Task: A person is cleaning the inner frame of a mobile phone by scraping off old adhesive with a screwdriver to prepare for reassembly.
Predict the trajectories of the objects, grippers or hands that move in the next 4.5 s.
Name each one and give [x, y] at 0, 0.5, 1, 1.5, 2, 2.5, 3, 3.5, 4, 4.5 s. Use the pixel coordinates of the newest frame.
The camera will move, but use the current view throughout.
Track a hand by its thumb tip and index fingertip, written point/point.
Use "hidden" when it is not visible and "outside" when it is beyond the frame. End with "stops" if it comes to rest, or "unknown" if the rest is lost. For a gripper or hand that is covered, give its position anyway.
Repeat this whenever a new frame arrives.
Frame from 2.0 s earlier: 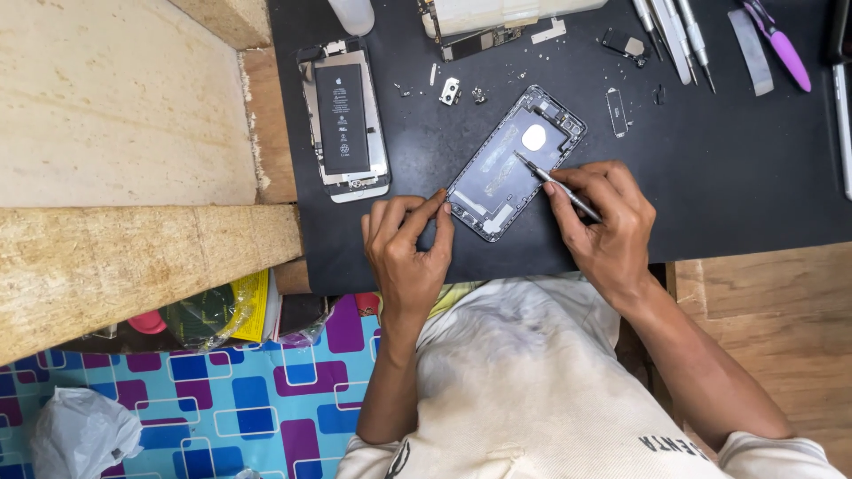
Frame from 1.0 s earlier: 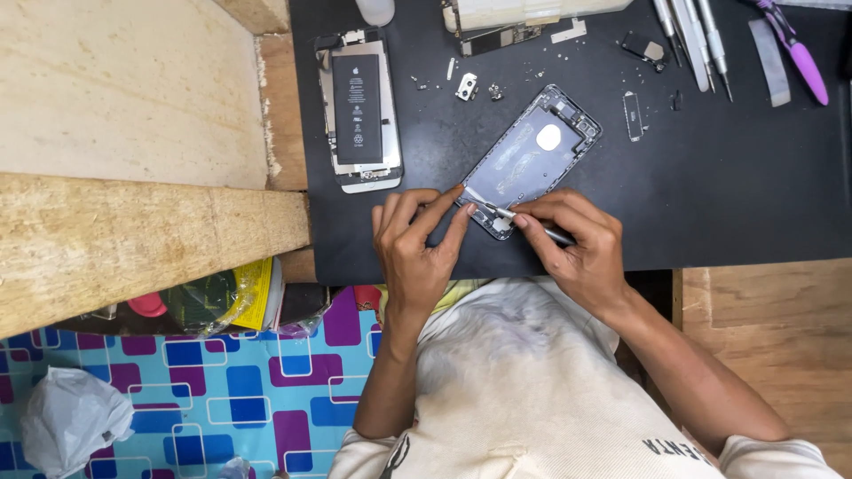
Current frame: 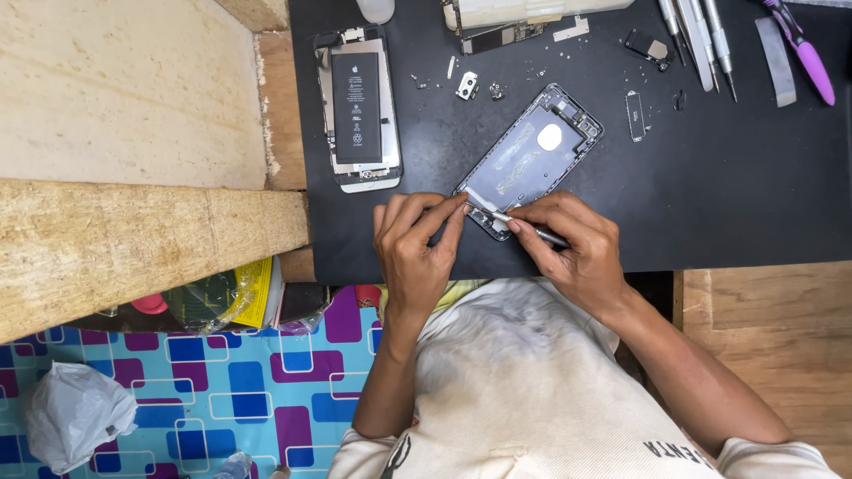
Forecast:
left hand: [465, 205]/[466, 196] [465, 205]/[465, 193] [475, 206]/[456, 181] [475, 206]/[459, 184] stops
right hand: [511, 217]/[507, 216] [510, 218]/[506, 215] [515, 208]/[513, 203] [510, 207]/[509, 199] [507, 206]/[508, 197] [500, 209]/[508, 204] stops

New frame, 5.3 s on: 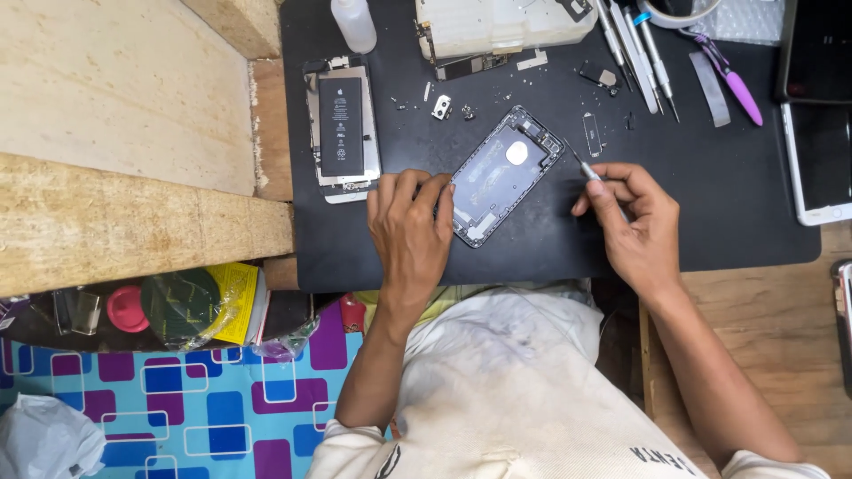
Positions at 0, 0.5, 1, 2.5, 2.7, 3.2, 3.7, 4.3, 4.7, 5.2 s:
gray phone rear housing: [503, 176] [505, 181] [501, 205] stops
silver screwdriver with red cap: [595, 180] [560, 207] [544, 244] [542, 195] [540, 194] [562, 184] [546, 187] [547, 183] [514, 109] [494, 114]
left hand: [451, 188]/[450, 180] [444, 193]/[448, 188] [451, 234]/[454, 227] [523, 205]/[504, 154] [526, 205]/[505, 154] [539, 216]/[511, 156] [543, 228]/[510, 155] [545, 233]/[511, 154] [546, 232]/[511, 150] [546, 229]/[505, 154]
right hand: [592, 179]/[586, 170] [533, 219]/[536, 199] [517, 261]/[518, 226] [528, 194]/[515, 171] [527, 193]/[518, 167] [538, 191]/[526, 161] [531, 189]/[517, 166] [529, 188]/[516, 165] [490, 122]/[487, 110] [477, 125]/[473, 113]

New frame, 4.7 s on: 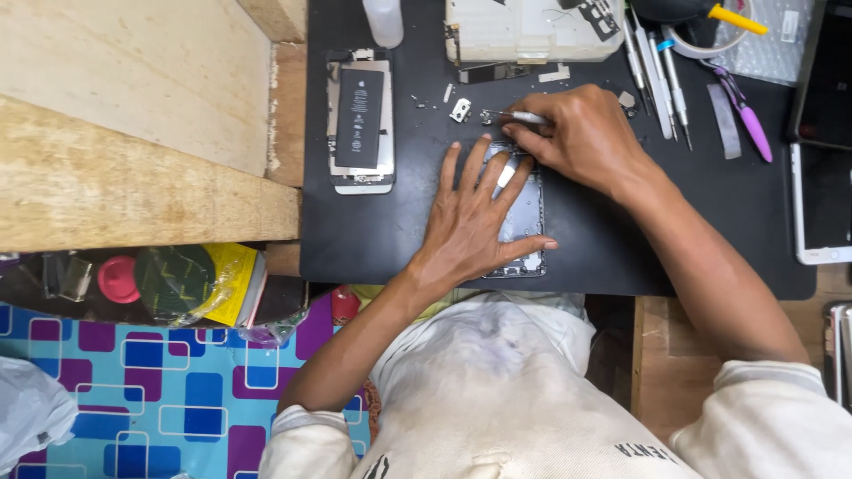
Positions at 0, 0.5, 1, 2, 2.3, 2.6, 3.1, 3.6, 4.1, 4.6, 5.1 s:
silver screwdriver with red cap: [535, 118] [515, 122] [559, 135] [554, 166] [548, 167] [548, 166] [591, 122] [593, 126] [594, 147] [576, 152] [617, 116]
small dark metal phone component: [486, 116] [481, 116] [515, 135] hidden hidden hidden hidden hidden hidden hidden hidden
left hand: [555, 243]/[529, 159] [556, 241]/[523, 162] [554, 239]/[527, 155] [518, 203]/[513, 170] [512, 200]/[516, 160] [512, 195]/[516, 153] [521, 188]/[513, 149] [535, 192]/[513, 145] stops
right hand: [510, 129]/[508, 116] [496, 131]/[493, 118] [528, 142]/[527, 129] [530, 153]/[528, 153] [526, 155]/[523, 154] [528, 156]/[523, 155] [590, 126]/[600, 116] [629, 157]/[581, 108] [566, 141]/[557, 139] [549, 148]/[541, 145] [583, 113]/[573, 117]

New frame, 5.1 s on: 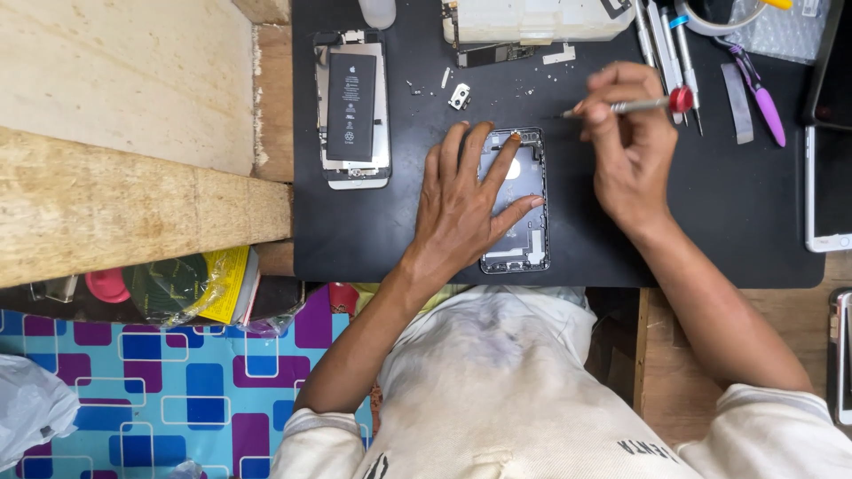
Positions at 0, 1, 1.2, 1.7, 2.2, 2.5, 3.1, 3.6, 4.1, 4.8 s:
gray phone rear housing: [514, 201] [515, 199] [515, 198] [514, 199] [515, 199] [514, 201] [514, 200] [514, 200] [514, 201] [537, 203]
silver screwdriver with red cap: [628, 106] [554, 68] [557, 66] [561, 67] [561, 69] [587, 83] [567, 107] [568, 106] [563, 110] [638, 62]
left hand: [541, 195]/[513, 138] [541, 194]/[512, 138] [541, 194]/[511, 138] [541, 194]/[512, 138] [540, 193]/[513, 139] [531, 182]/[514, 138] [517, 170]/[513, 141] [511, 166]/[511, 141] stops
right hand: [592, 104]/[580, 108] [529, 76]/[594, 26] [530, 75]/[595, 22] [533, 74]/[602, 21] [534, 76]/[601, 21] [559, 84]/[650, 30] [550, 112]/[620, 45] [551, 111]/[624, 47] [543, 117]/[615, 52] [627, 57]/[717, 6]

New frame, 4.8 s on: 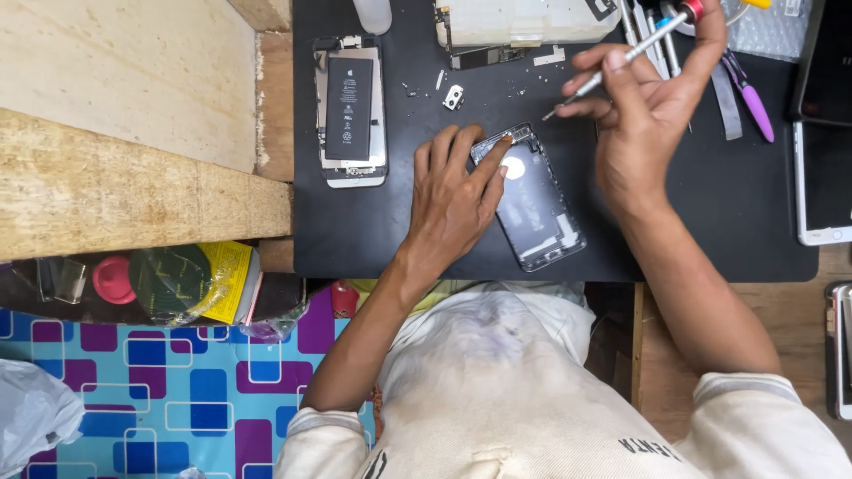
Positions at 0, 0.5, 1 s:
gray phone rear housing: [528, 198] [549, 190] [555, 185]
silver screwdriver with red cap: [622, 60] [635, 139] [603, 159]
left hand: [501, 166]/[508, 140] [519, 178]/[513, 139] [519, 177]/[518, 138]
right hand: [610, 55]/[695, 4] [634, 129]/[678, 117] [586, 159]/[612, 160]

